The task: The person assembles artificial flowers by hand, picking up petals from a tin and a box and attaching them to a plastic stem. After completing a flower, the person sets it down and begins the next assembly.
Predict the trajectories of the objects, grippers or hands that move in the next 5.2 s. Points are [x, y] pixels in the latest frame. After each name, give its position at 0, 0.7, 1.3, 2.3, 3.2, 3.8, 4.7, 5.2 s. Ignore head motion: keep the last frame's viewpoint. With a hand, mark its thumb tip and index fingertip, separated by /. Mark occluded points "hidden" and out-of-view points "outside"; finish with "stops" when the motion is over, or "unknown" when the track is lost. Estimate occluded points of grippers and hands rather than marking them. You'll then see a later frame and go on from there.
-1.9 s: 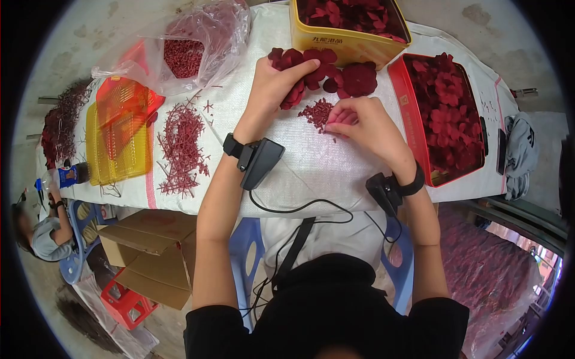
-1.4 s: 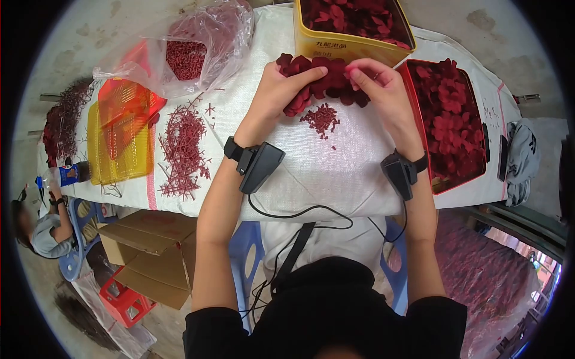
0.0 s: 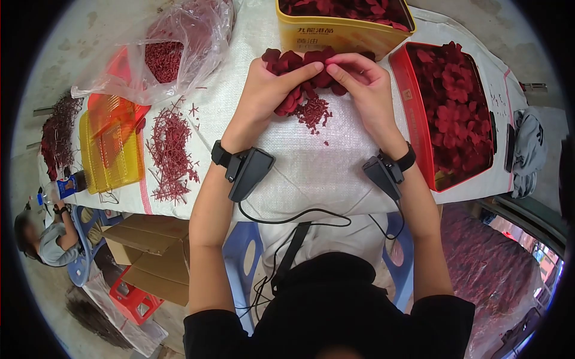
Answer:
bunch of dark red fabric petals: [287, 77] [293, 80] [293, 74] [297, 74] [291, 75] [291, 75] [287, 70] [299, 76]
left hand: [319, 68]/[315, 68] [322, 68]/[319, 72] [323, 68]/[323, 60] [325, 70]/[325, 61] [323, 65]/[318, 61] [322, 68]/[317, 63] [298, 51]/[303, 58] [318, 65]/[317, 62]
right hand: [330, 70]/[330, 58] [337, 69]/[360, 63] [333, 69]/[354, 57] [340, 68]/[362, 72] [339, 64]/[359, 52] [338, 68]/[357, 54] [315, 116]/[314, 106] [329, 77]/[325, 68]

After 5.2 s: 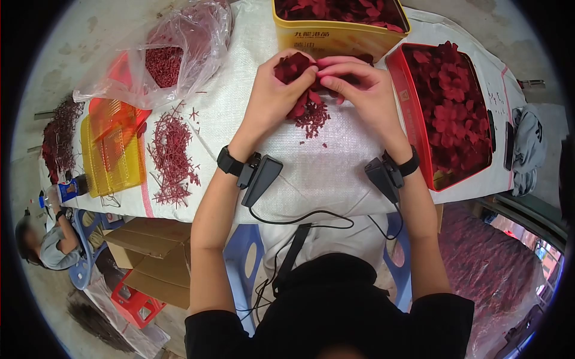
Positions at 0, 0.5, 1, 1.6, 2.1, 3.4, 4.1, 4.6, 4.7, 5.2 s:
bunch of dark red fabric petals: [296, 79] [295, 80] [292, 81] [297, 81] [296, 82] [303, 89] [302, 88] [293, 79] [288, 77] [296, 79]
dark red fabric flower piece: hidden [320, 66] [327, 65] [327, 67] [327, 66] [337, 76] [335, 76] [333, 68] [330, 76] hidden
left hand: [315, 68]/[314, 65] [317, 72]/[314, 65] [320, 67]/[318, 63] [327, 76]/[320, 64] [325, 77]/[319, 61] [329, 76]/[340, 63] [327, 72]/[332, 61] [314, 65]/[315, 56] [309, 63]/[311, 55] [316, 63]/[318, 60]
right hand: [326, 80]/[321, 71] [341, 66]/[337, 61] [347, 66]/[347, 57] [332, 76]/[336, 69] [333, 74]/[335, 67] [339, 71]/[361, 65] [339, 70]/[356, 59] [344, 64]/[350, 54] [343, 68]/[353, 57] [323, 79]/[329, 73]

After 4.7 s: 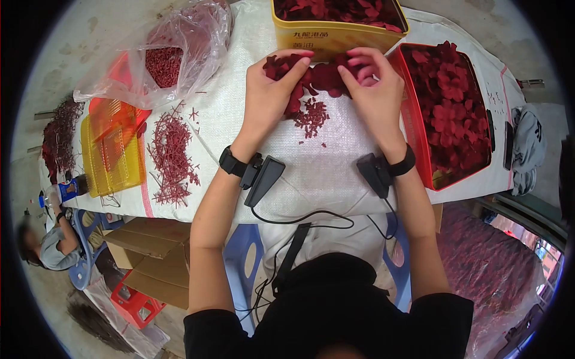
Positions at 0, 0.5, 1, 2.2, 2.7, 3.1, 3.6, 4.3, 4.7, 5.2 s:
red fabric flower piece: hidden hidden [328, 80] hidden [318, 106] stops
dark red fabric flower piece: hidden hidden hidden [309, 56] [312, 57] [320, 60] [325, 64] [326, 69] [328, 68] [330, 72]
left hand: [308, 63]/[310, 55] [315, 63]/[317, 60] [318, 73]/[317, 61] [299, 53]/[300, 56] [301, 55]/[300, 55] [309, 60]/[308, 59] [316, 64]/[313, 64] [320, 68]/[316, 65] [321, 68]/[318, 65] [324, 72]/[321, 67]
right hand: [342, 68]/[352, 57] [322, 79]/[328, 73] [342, 62]/[339, 62] [309, 119]/[311, 113] [317, 97]/[310, 88] [340, 71]/[338, 58] [333, 73]/[343, 64] [333, 74]/[343, 65] [331, 73]/[340, 58] [332, 74]/[342, 61]

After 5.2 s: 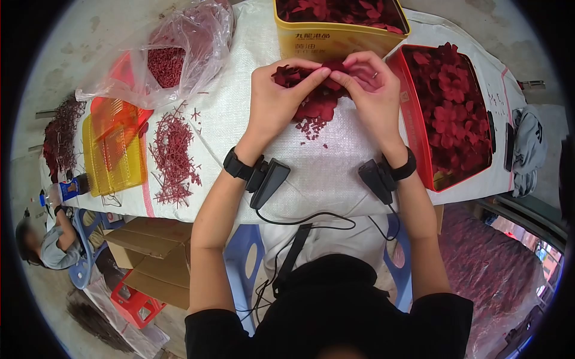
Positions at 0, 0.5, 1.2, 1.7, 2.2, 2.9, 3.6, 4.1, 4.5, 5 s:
bunch of dark red fabric petals: [295, 83] [295, 82] [304, 93] [279, 78] [283, 79] [286, 82] [288, 82] stops
dark red fabric flower piece: hidden hidden hidden [309, 64] [319, 72] [324, 76] [325, 73] [327, 75] stops
left hand: [326, 73]/[323, 68] [326, 73]/[322, 69] [323, 105]/[319, 93] [302, 59]/[302, 69] [313, 64]/[308, 68] [319, 74]/[313, 72] [320, 76]/[314, 73] [320, 77]/[314, 75] [324, 82]/[317, 79] [319, 76]/[318, 70]
right hand: [334, 75]/[343, 62] [336, 72]/[358, 65] [325, 110]/[337, 104] [328, 144]/[328, 135] [331, 82]/[329, 72] [335, 77]/[329, 66] [331, 78]/[330, 70] [332, 80]/[354, 68] [333, 80]/[362, 73] [340, 67]/[363, 66]

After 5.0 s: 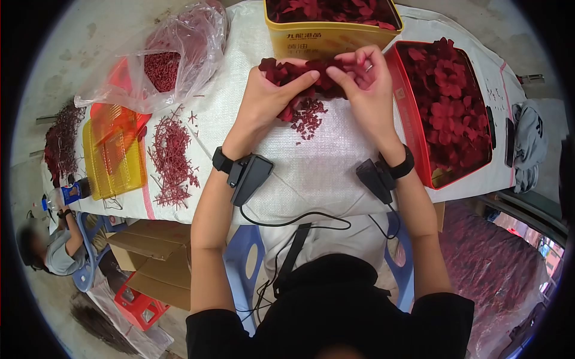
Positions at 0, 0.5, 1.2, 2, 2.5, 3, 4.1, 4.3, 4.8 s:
bunch of dark red fabric petals: [284, 83] [295, 88] [276, 79] [272, 78] [264, 74] [280, 77] [293, 87] [291, 87] [286, 87]
dark red fabric flower piece: hidden hidden [315, 70] [305, 68] [293, 63] [310, 67] [327, 74] stops
left hand: [312, 75]/[311, 69] [300, 58]/[319, 66] [298, 56]/[302, 61] [300, 61]/[297, 62] [285, 54]/[286, 60] [298, 57]/[302, 62] [319, 70]/[316, 77] stops
right hand: [332, 66]/[356, 64] [318, 79]/[324, 71] [332, 68]/[329, 62] [315, 86]/[323, 68] [309, 118]/[310, 112] [317, 88]/[323, 74] [317, 84]/[331, 65] [315, 86]/[328, 68] [325, 83]/[334, 74]

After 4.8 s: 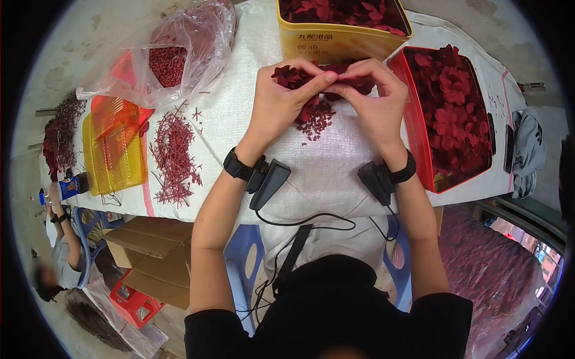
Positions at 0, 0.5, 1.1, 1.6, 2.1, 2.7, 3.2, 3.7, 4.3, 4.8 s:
bunch of dark red fabric petals: [296, 87] [297, 86] [293, 86] [291, 86] [292, 87] [284, 84] [279, 80] [281, 79] [278, 78] [287, 81]
dark red fabric flower piece: hidden hidden hidden hidden hidden hidden hidden [311, 63] [315, 63] [329, 69]
left hand: [330, 75]/[327, 81] [330, 75]/[326, 83] [330, 83]/[325, 87] [327, 83]/[324, 82] [324, 82]/[325, 83] [267, 43]/[298, 55] [286, 43]/[300, 56] [311, 62]/[309, 63] [307, 61]/[306, 61] [323, 70]/[317, 65]
right hand: [335, 85]/[344, 77] [340, 90]/[347, 84] [346, 90]/[344, 83] [344, 92]/[344, 82] [345, 88]/[346, 81] [346, 66]/[355, 54] [345, 70]/[342, 64] [329, 87]/[331, 81] [315, 120]/[315, 116] [340, 76]/[338, 70]

